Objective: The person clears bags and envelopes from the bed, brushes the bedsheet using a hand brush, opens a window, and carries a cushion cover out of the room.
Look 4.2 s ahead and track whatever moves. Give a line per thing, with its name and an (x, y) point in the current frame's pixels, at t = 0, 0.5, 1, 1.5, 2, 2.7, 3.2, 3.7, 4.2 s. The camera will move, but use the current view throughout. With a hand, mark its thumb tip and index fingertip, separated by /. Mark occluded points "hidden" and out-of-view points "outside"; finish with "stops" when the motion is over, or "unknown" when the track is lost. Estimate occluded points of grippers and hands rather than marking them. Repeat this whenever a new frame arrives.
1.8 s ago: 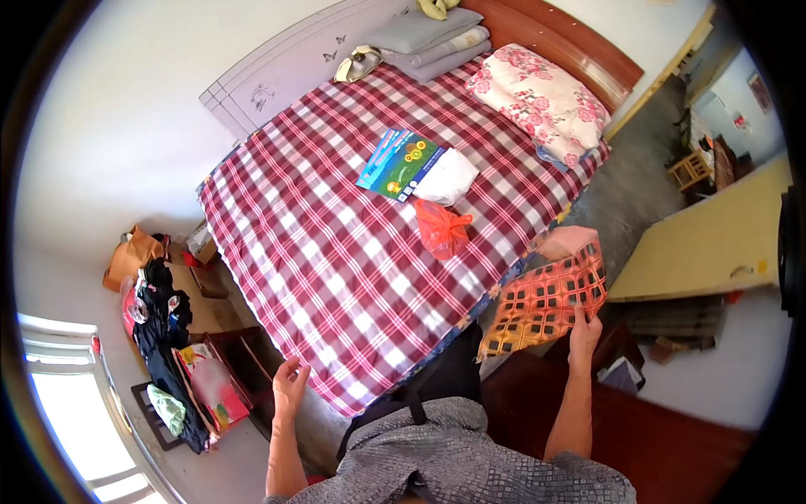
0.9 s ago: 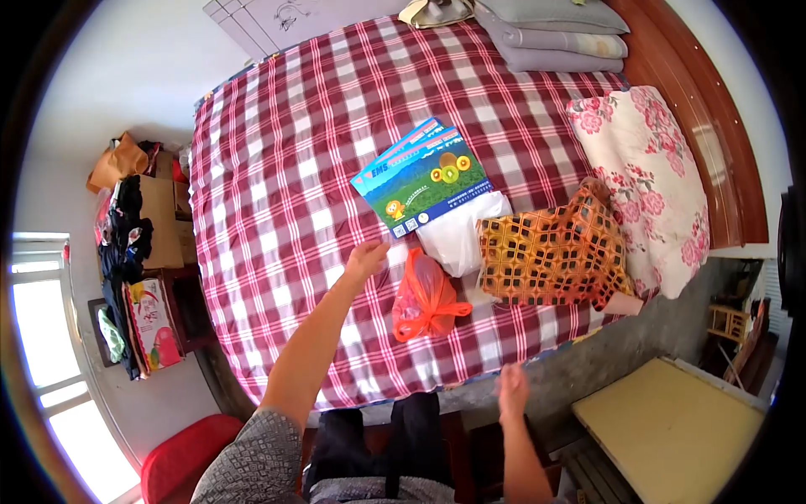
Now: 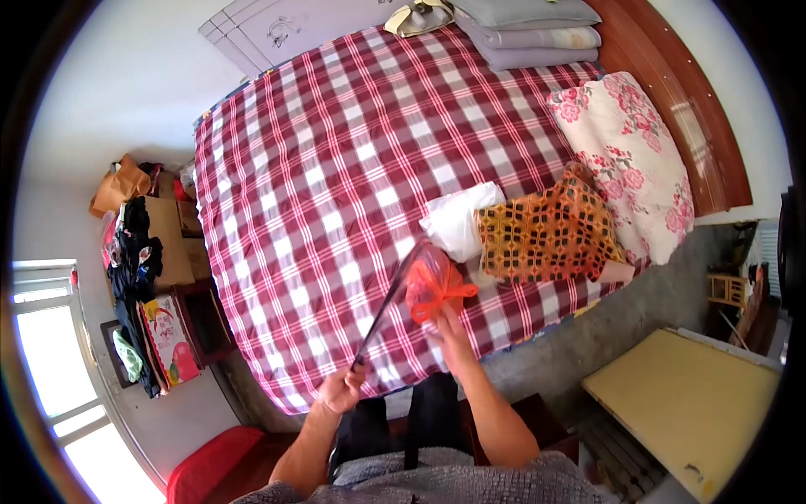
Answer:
blue and green EMS envelopes: (388, 300) (297, 401) (290, 391) (291, 416) (269, 436) (241, 460) (245, 483) (164, 423) (140, 396)
left hand: (356, 372)/(368, 369) (226, 425)/(256, 414) (209, 422)/(226, 412) (217, 443)/(234, 442) (223, 458)/(238, 448) (219, 464)/(222, 451) (222, 466)/(242, 464) (139, 414)/(147, 406) (127, 380)/(130, 375)
right hand: (440, 306)/(439, 293) (302, 402)/(310, 391) (340, 430)/(344, 410) (294, 445)/(298, 426) (247, 451)/(250, 443) (223, 475)/(221, 458) (241, 477)/(233, 473) (183, 448)/(189, 445) (148, 420)/(154, 418)

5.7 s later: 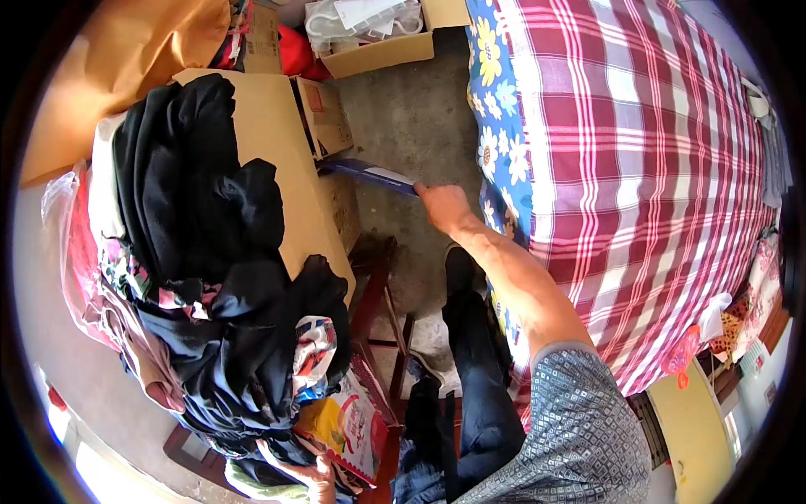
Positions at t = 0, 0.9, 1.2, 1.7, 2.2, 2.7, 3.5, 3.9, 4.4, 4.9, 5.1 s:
blue and green EMS envelopes: (369, 175) (328, 157) (329, 158) (326, 157) (330, 153) hidden hidden hidden hidden hidden hidden
left hand: (324, 456)/(263, 450) (320, 428)/(259, 420) (315, 422)/(258, 414) (322, 417)/(264, 408) (321, 439)/(258, 425) (316, 487)/(261, 486) outside/(284, 479) outside (578, 486)/(574, 484) (637, 467)/(638, 459) (631, 469)/(630, 461)
right hand: (433, 199)/(422, 188) (346, 164)/(342, 159) (345, 164)/(347, 149) (331, 166)/(331, 154) (394, 236)/(397, 223) (524, 433)/(528, 424) (485, 503)/(486, 499) outside/(526, 503) (621, 458)/(620, 455) (642, 456)/(640, 454) (637, 461)/(636, 458)

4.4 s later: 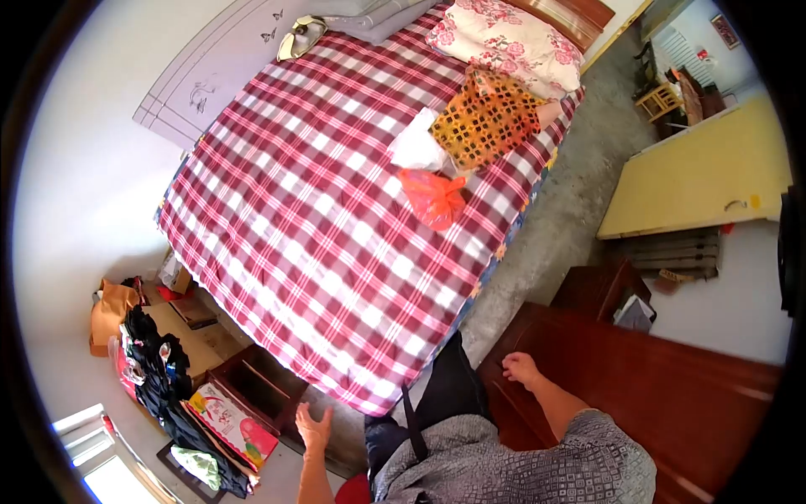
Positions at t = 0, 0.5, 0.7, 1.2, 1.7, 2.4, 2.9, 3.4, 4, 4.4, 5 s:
knotted red plastic bag: (433, 199) (433, 199) (433, 199) (433, 199) (428, 202) (417, 307) (373, 402) (326, 454) (321, 444) (314, 445) (200, 443)
left hand: (332, 411)/(308, 404) (393, 350)/(369, 340) (396, 360)/(373, 352) (387, 418)/(375, 426) (416, 394)/(404, 400) (417, 392)/(400, 392) (349, 442)/(352, 423) (293, 493)/(292, 475) (291, 496)/(291, 473) (297, 482)/(291, 468) (180, 476)/(177, 462)
right hand: (506, 357)/(504, 356) (537, 327)/(536, 327) (540, 338)/(539, 336) (464, 236)/(479, 210) (440, 208)/(442, 195) (425, 314)/(424, 313) (372, 427)/(369, 421) (310, 476)/(315, 462) (304, 466)/(307, 453) (290, 478)/(291, 465) (288, 476)/(283, 453)

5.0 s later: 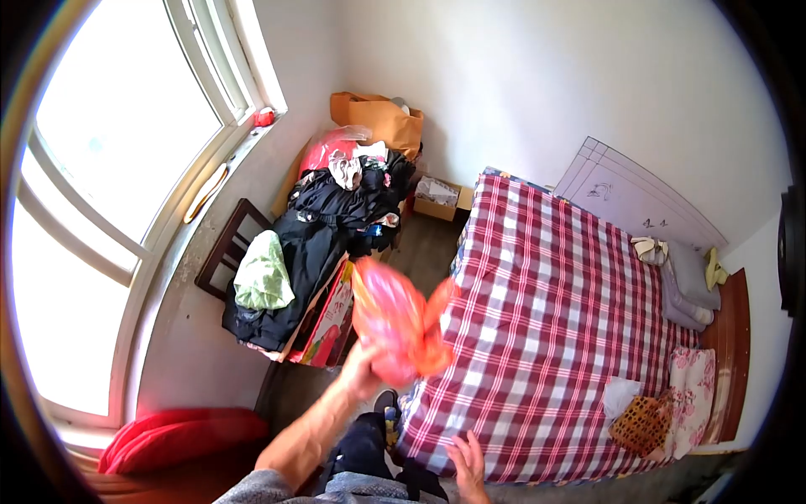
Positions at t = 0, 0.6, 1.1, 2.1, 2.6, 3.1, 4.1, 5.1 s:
knotted red plastic bag: (395, 323) (359, 76) hidden hidden hidden hidden (340, 97) (340, 97)
white plastic bag: (620, 396) (620, 396) (620, 396) (631, 380) (531, 428) (509, 480) (299, 338) (348, 58)
left hand: (382, 323)/(389, 307) (361, 198)/(369, 220) (408, 405)/(398, 413) (497, 479)/(487, 481) (524, 457)/(507, 462) (493, 473)/(488, 459) (277, 378)/(274, 349) (301, 219)/(292, 214)
right hand: (461, 457)/(474, 438) (441, 457)/(445, 453) (516, 462)/(511, 462) (635, 394)/(623, 397) (548, 454)/(541, 448) (539, 458)/(521, 455) (333, 348)/(338, 345) (363, 90)/(366, 82)

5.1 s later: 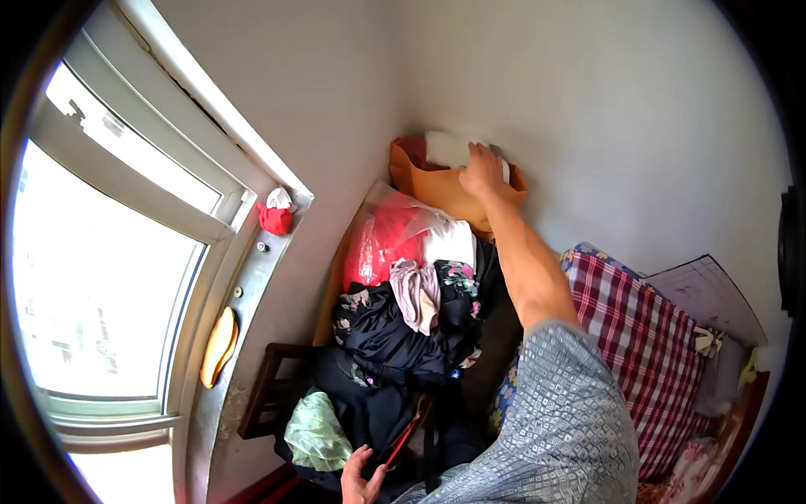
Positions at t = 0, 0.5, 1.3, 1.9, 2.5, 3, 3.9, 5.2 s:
white plastic bag: (456, 150) (393, 223) hidden hidden hidden hidden hidden hidden
left hand: (381, 470)/(365, 453) (349, 503)/(338, 489) outside outside outside outside outside outside
right hand: (465, 179)/(471, 161) (475, 491)/(480, 486) outside outside outside outside outside unknown

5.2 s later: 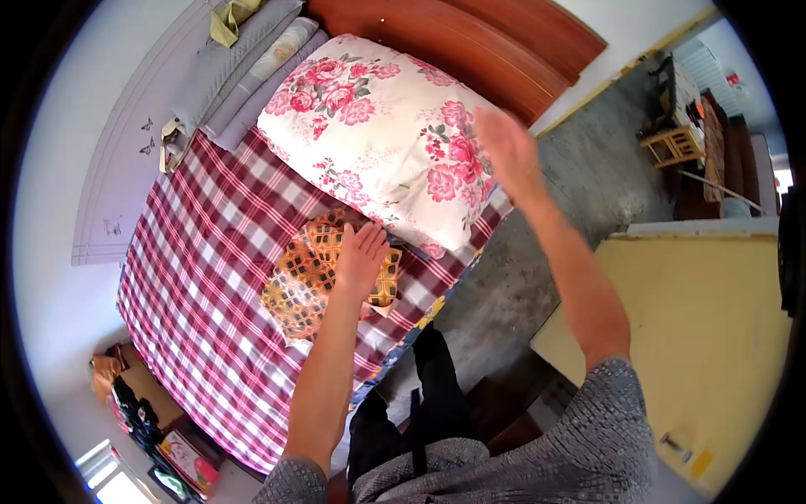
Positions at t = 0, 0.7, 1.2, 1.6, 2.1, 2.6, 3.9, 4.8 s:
orange patterned plastic bag: (321, 275) (321, 275) (321, 275) (321, 275) (324, 273) (322, 343) (555, 163) (555, 163)
wooden hand brush: (570, 449) (570, 449) (570, 449) (570, 449) (570, 449) (570, 449) (569, 475) (595, 49)
left hand: (347, 220)/(372, 219) (360, 207)/(386, 217) (352, 257)/(343, 253) (403, 274)/(370, 238) (343, 299)/(339, 287) (346, 444)/(357, 429) (416, 404)/(396, 401) (352, 474)/(357, 478)
right hand: (485, 100)/(487, 81) (482, 177)/(480, 162) (515, 358)/(512, 353) (463, 299)/(465, 293) (509, 466)/(510, 470) (458, 499)/(454, 498) (580, 487)/(578, 491) (586, 123)/(584, 114)

